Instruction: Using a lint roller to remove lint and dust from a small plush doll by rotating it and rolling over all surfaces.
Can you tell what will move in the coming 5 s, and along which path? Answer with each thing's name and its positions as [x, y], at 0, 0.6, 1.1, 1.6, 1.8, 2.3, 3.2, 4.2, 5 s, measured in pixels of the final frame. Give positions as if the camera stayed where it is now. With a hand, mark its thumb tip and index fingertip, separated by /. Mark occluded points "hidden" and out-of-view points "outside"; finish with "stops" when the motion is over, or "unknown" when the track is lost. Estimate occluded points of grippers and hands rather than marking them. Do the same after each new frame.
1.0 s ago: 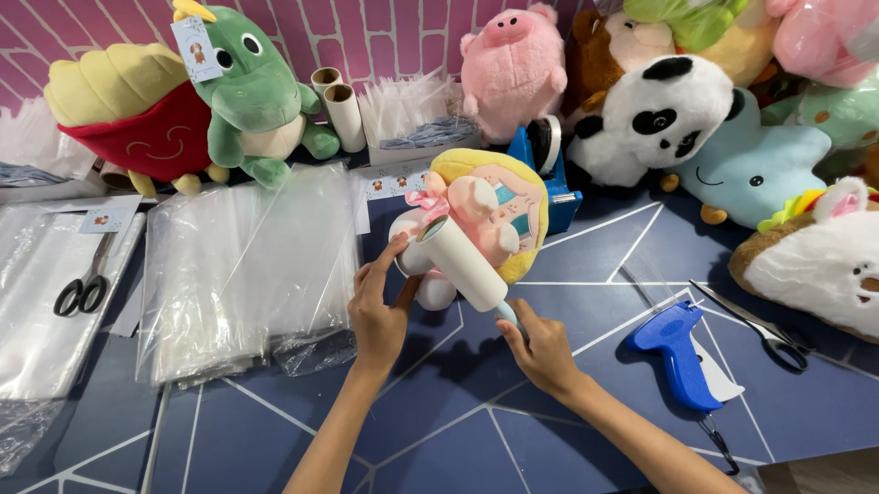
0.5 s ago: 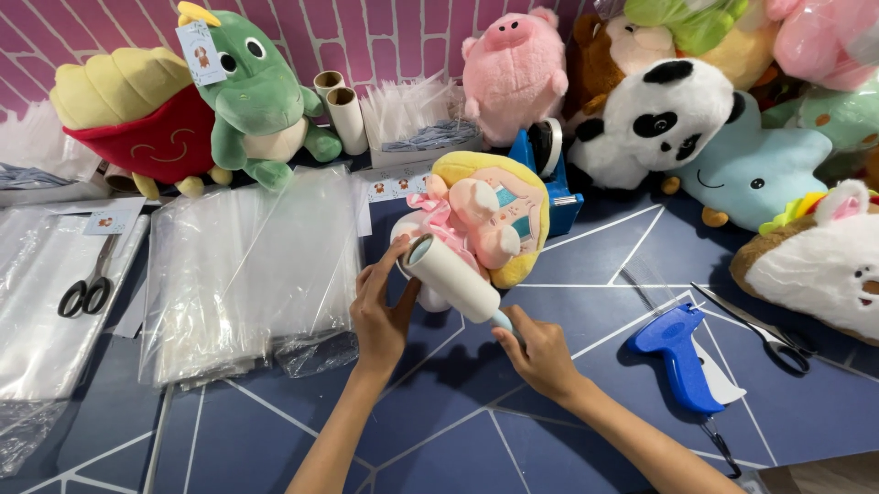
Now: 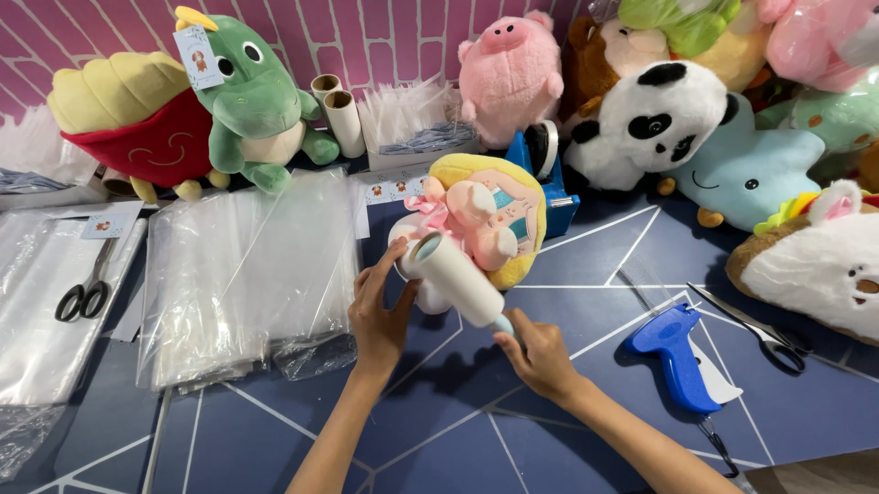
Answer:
white lint roller with light blue handle: [461, 283] [443, 297] [479, 253] [444, 297] [451, 285] [450, 284] [440, 300] [461, 282] [475, 262]
right hand: [495, 332]/[496, 326] [486, 338]/[491, 330] [507, 311]/[505, 311] [488, 339]/[492, 330] [488, 331]/[493, 325] [487, 331]/[492, 326] [485, 342]/[491, 332] [497, 331]/[500, 328] [506, 318]/[506, 319]

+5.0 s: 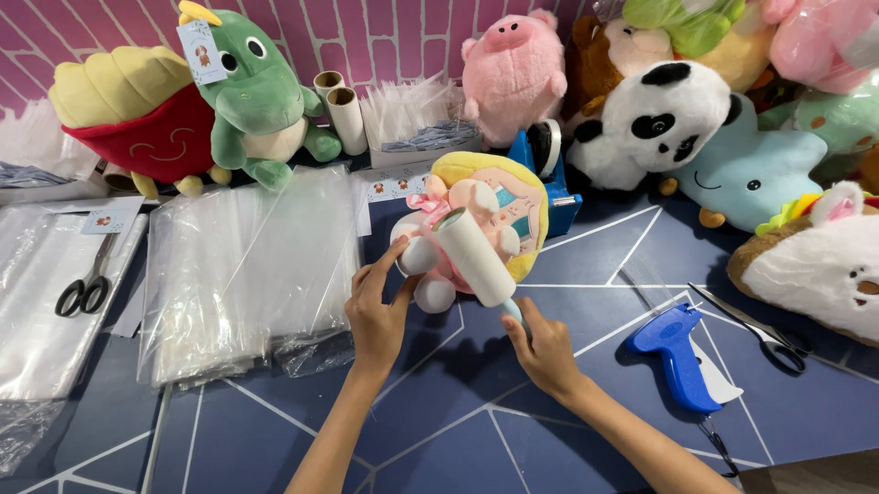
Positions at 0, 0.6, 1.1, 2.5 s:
white lint roller with light blue handle: [477, 259] [468, 266] [448, 286] [469, 261]
right hand: [508, 316]/[507, 317] [502, 322]/[503, 320] [488, 331]/[494, 325] [504, 318]/[503, 319]

